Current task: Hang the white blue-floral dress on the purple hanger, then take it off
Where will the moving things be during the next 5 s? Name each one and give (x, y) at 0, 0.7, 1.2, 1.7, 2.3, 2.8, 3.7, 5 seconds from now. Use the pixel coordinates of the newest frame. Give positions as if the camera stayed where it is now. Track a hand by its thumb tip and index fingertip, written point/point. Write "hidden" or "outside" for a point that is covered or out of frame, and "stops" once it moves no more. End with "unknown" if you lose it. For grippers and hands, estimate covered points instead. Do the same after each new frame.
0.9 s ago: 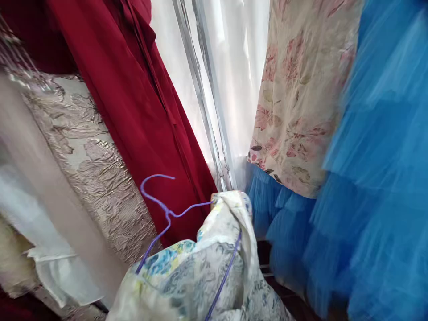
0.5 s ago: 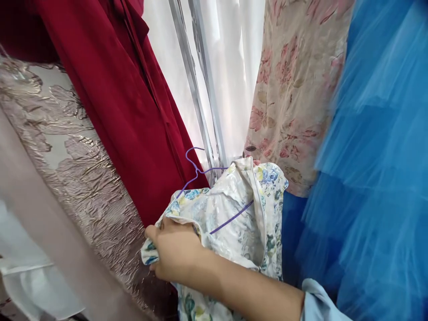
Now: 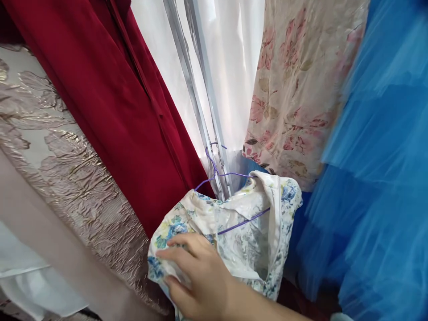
white blue-floral dress: (231, 241) (213, 249) (216, 239) (218, 243) (212, 240) (219, 242) (213, 238) (279, 301)
right hand: (173, 285)/(161, 260) (236, 251)/(237, 255) (237, 283)/(241, 296) (234, 266)/(237, 283) (220, 202)/(219, 208) (221, 204)/(223, 211) (236, 286)/(243, 295) (294, 231)/(293, 236)

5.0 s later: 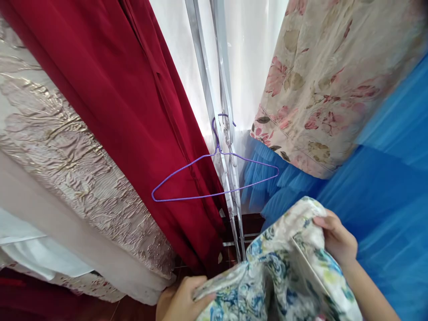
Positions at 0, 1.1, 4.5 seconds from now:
white blue-floral dress: (281, 281) (205, 242) (227, 227)
left hand: (213, 293)/(207, 286) (187, 164)/(189, 162) (212, 258)/(211, 253)
right hand: (307, 217)/(304, 222) (252, 209)/(264, 218) (241, 238)/(243, 234)

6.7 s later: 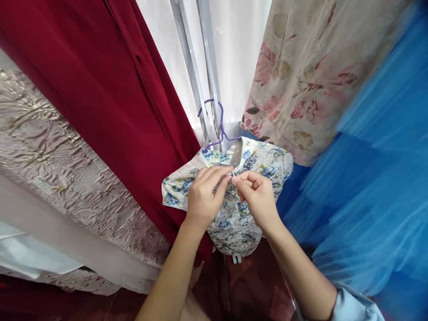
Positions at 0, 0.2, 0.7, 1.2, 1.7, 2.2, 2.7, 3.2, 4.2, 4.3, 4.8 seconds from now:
white blue-floral dress: (231, 210) (231, 203) (236, 194) (254, 194) (260, 188) (261, 218) (275, 263) (214, 249) (195, 236) (199, 234) (203, 239)
left hand: (226, 179)/(232, 169) (229, 170)/(233, 170) (154, 175)/(157, 174) (227, 217)/(231, 218) (270, 225)/(277, 229) (254, 218)/(259, 217) (231, 275)/(231, 264) (161, 230)/(165, 238) (122, 195)/(131, 196) (136, 182)/(143, 180) (176, 164)/(184, 160)
right hand: (233, 178)/(236, 187) (231, 176)/(237, 185) (246, 225)/(252, 234) (249, 240)/(251, 236) (247, 204)/(248, 190) (258, 223)/(246, 239) (287, 232)/(287, 231) (243, 182)/(242, 184) (241, 201)/(244, 204) (244, 203)/(245, 206) (240, 209)/(240, 211)

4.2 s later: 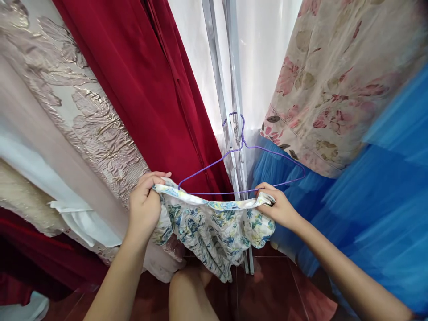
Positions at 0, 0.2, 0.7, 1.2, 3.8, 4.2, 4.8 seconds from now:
white blue-floral dress: (214, 230) (217, 229) (221, 233) (238, 217) hidden (218, 218) (216, 216)
purple wire hanger: (243, 168) (243, 168) (243, 168) (245, 159) hidden (228, 156) (228, 156)
left hand: (160, 187)/(167, 188) (170, 178)/(175, 176) (202, 165)/(209, 162) (199, 170)/(203, 168) unknown
right hand: (257, 205)/(260, 208) (260, 207)/(261, 209) (256, 212)/(256, 214) (295, 185)/(292, 181) unknown

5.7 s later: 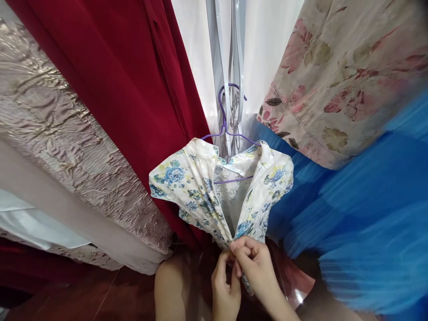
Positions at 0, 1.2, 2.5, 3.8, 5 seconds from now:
white blue-floral dress: (221, 201) (224, 210) (248, 256) (246, 222) (222, 201)
left hand: (237, 267)/(237, 256) (228, 177)/(230, 172) (237, 228)/(239, 230) (214, 265)/(212, 234) (181, 156)/(180, 152)
right hand: (232, 242)/(233, 257) (234, 178)/(236, 192) unknown

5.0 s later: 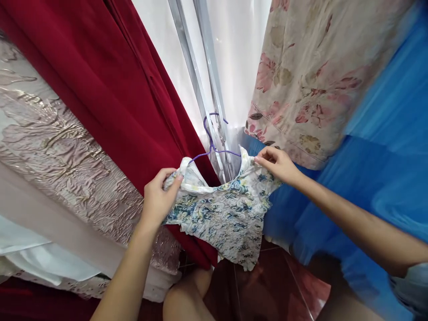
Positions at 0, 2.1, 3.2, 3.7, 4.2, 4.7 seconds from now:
white blue-floral dress: (221, 212) (223, 221) (219, 225) (218, 223) (241, 199) (245, 205)
right hand: (254, 158)/(257, 161) (282, 154)/(281, 164) (247, 244)/(247, 241) (246, 243)/(251, 252) (250, 263)/(256, 271) (257, 250)/(258, 261)

